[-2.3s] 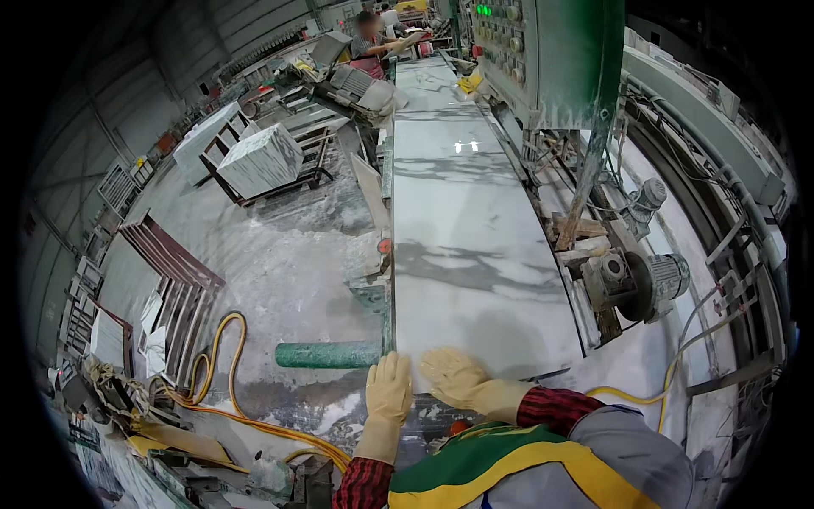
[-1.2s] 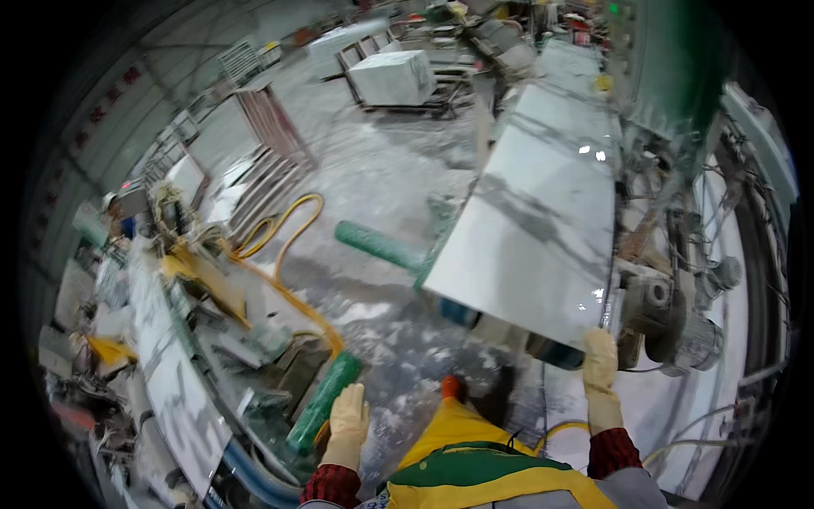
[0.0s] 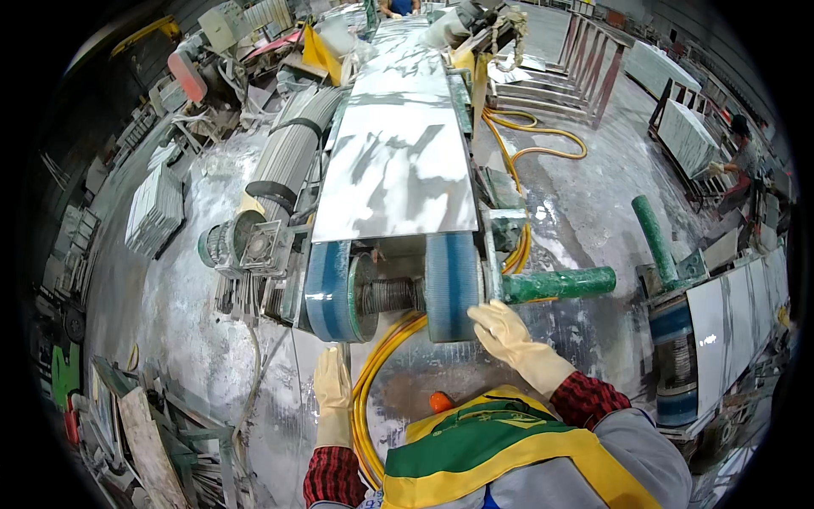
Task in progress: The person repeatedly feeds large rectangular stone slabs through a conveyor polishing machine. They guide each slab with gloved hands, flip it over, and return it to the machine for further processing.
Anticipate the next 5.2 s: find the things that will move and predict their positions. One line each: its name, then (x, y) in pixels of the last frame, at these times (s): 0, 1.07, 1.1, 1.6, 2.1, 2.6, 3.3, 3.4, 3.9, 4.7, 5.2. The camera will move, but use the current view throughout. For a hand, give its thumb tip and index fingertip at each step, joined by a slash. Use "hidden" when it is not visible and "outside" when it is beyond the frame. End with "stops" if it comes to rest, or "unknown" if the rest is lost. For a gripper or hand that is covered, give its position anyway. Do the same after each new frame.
marble slab with broad grey patches: (397, 165) (389, 189) (390, 187) (392, 190) (395, 192) (395, 195) (393, 196) (394, 196) (392, 199) stops
left hand: (342, 366)/(333, 349) (336, 265)/(331, 244) (337, 260)/(333, 239) (346, 248)/(341, 229) (344, 251)/(341, 233) (345, 257)/(340, 238) (347, 261)/(342, 241) (347, 260)/(342, 242) (343, 261)/(340, 244) (338, 265)/(338, 250) (337, 265)/(336, 253)
right hand: (477, 327)/(472, 313) (452, 235)/(451, 218) (452, 235)/(452, 218) (458, 240)/(457, 222) (454, 241)/(456, 225) (448, 239)/(453, 217) (449, 229)/(452, 209) (449, 229)/(452, 209) (451, 231)/(453, 211) (453, 235)/(454, 217) (452, 238)/(454, 218)

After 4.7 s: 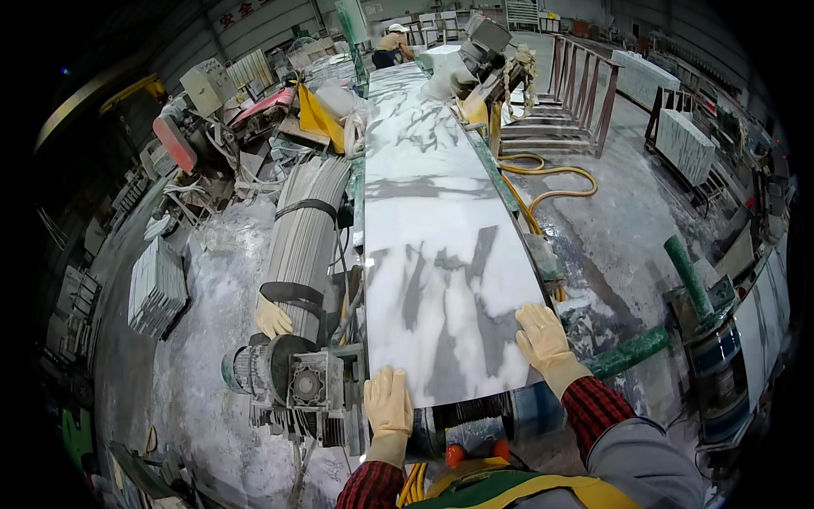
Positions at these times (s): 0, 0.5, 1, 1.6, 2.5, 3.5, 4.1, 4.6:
marble slab with broad grey patches: (446, 307) (447, 310) (450, 314) (454, 320) (450, 333) (457, 333) (457, 337) (459, 346)
left hand: (403, 389)/(401, 374) (404, 392)/(402, 380) (408, 396)/(400, 375) (411, 375)/(400, 351) (412, 386)/(403, 362) (410, 376)/(401, 355) (414, 369)/(407, 347) (415, 363)/(407, 343)
right hand: (521, 336)/(520, 316) (521, 339)/(521, 317) (518, 342)/(519, 320) (518, 346)/(518, 324) (500, 282)/(498, 262) (522, 356)/(529, 334) (532, 389)/(544, 365) (536, 401)/(547, 377)

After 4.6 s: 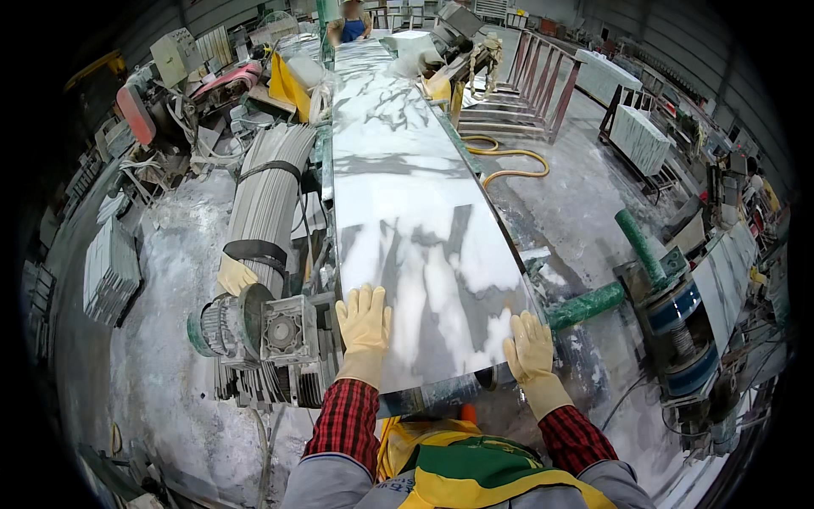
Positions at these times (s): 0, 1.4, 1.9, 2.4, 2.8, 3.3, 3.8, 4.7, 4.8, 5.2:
marble slab with broad grey patches: (430, 290) (432, 297) (433, 301) (437, 305) (437, 306) (439, 310) (439, 313) (442, 321) stops
left hand: (387, 311)/(379, 290) (385, 322)/(378, 299) (386, 326)/(378, 304) (387, 329)/(379, 307) (386, 332)/(379, 310) (387, 336)/(380, 313) unknown
right hand: (508, 344)/(517, 319) (511, 356)/(519, 332) (511, 360)/(520, 336) (512, 364)/(521, 341) (513, 367)/(522, 344) (514, 371)/(523, 348) (516, 376)/(525, 352) (520, 383)/(528, 362) (519, 384)/(528, 361) (530, 402)/(538, 403)

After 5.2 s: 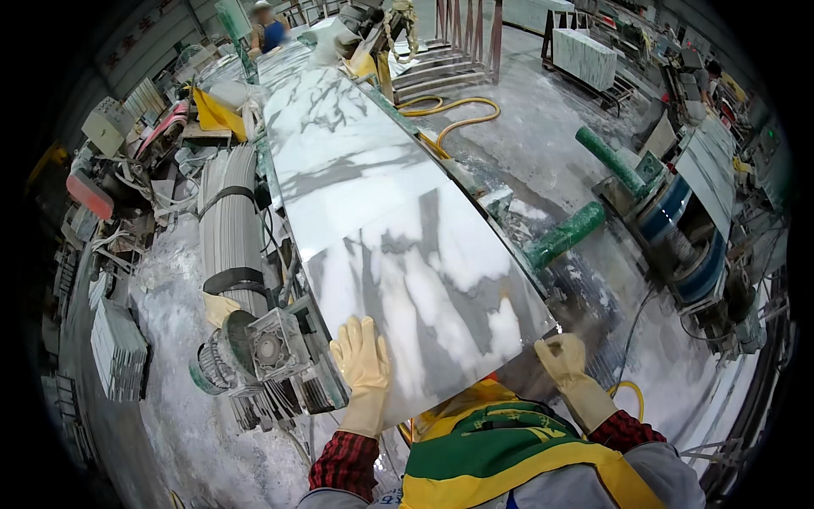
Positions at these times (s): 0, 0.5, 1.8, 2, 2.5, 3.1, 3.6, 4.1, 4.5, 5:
marble slab with broad grey patches: (422, 295) (418, 296) (458, 276) (525, 234) (653, 248) (661, 262) (668, 254) (683, 230) stops
left hand: (379, 340)/(366, 320) (384, 357)/(370, 335) (356, 225)/(331, 228) (402, 213)/(375, 219) (573, 217)/(563, 226) (616, 220)/(618, 209) (630, 213)/(626, 210) (645, 193)/(639, 191) (646, 194)/(639, 192) (650, 197)/(643, 188)
right hand: (533, 347)/(543, 346) (497, 362)/(498, 361) (503, 359)/(499, 360) (590, 321)/(586, 303) (698, 276)/(696, 281) (696, 292)/(690, 303) (703, 301)/(694, 305) (702, 293)/(691, 302) (707, 283)/(696, 293) (698, 298)/(695, 316)

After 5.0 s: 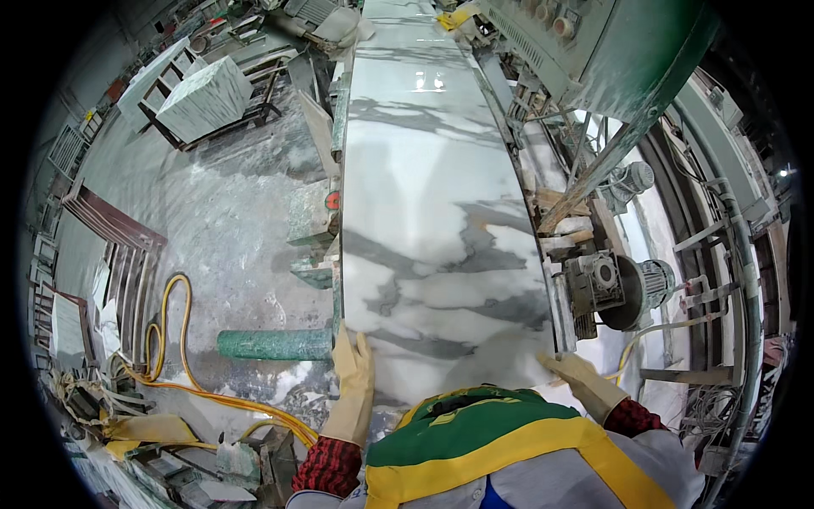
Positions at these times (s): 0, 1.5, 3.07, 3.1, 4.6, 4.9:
marble slab with broad grey patches: (444, 299) (436, 279) (458, 284) (458, 284) (444, 281) (440, 286)
left hand: (359, 335)/(341, 322) (395, 336)/(395, 311) (383, 328)/(382, 303) (383, 328)/(382, 302) (357, 361)/(352, 340) (336, 385)/(325, 365)
right hand: (539, 365)/(550, 369) (438, 334)/(433, 302) (520, 325)/(526, 302) (519, 323)/(526, 299) (484, 336)/(480, 304) (436, 342)/(426, 310)

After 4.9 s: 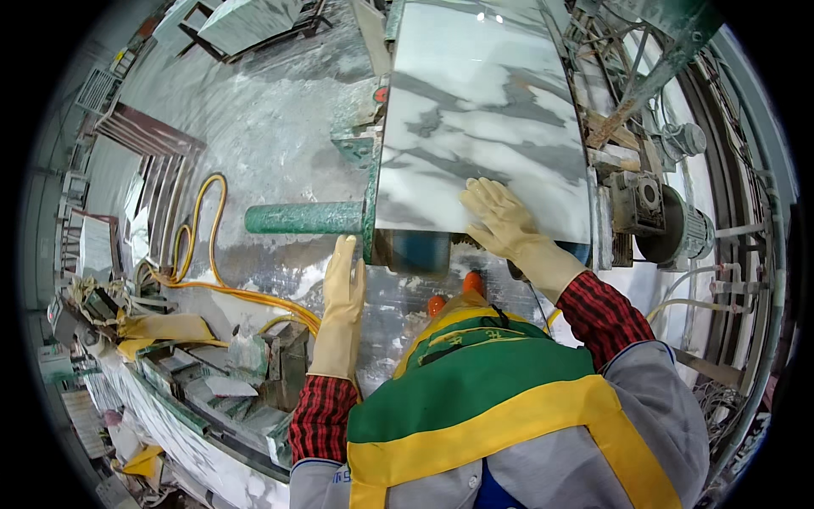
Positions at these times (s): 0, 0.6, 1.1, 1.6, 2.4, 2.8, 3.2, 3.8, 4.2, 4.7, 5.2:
marble slab with broad grey patches: (483, 143) (472, 154) (466, 151) stops
white marble slab with a grey band: hidden (275, 499) (275, 499) (275, 499) (275, 499) (275, 499) (279, 502) (286, 497) (287, 496) (292, 498) (294, 499)
left hand: (360, 261)/(352, 237) (336, 318)/(322, 298) (336, 318)/(324, 300) (320, 444)/(301, 442) outside outside outside outside stops
right hand: (471, 226)/(465, 191) (395, 214)/(387, 186) (506, 211)/(506, 181) (578, 188)/(576, 169) (444, 392)/(434, 386) (340, 494)/(326, 495) (300, 488)/(278, 479) (294, 487)/(271, 478) (296, 484)/(272, 476) stops

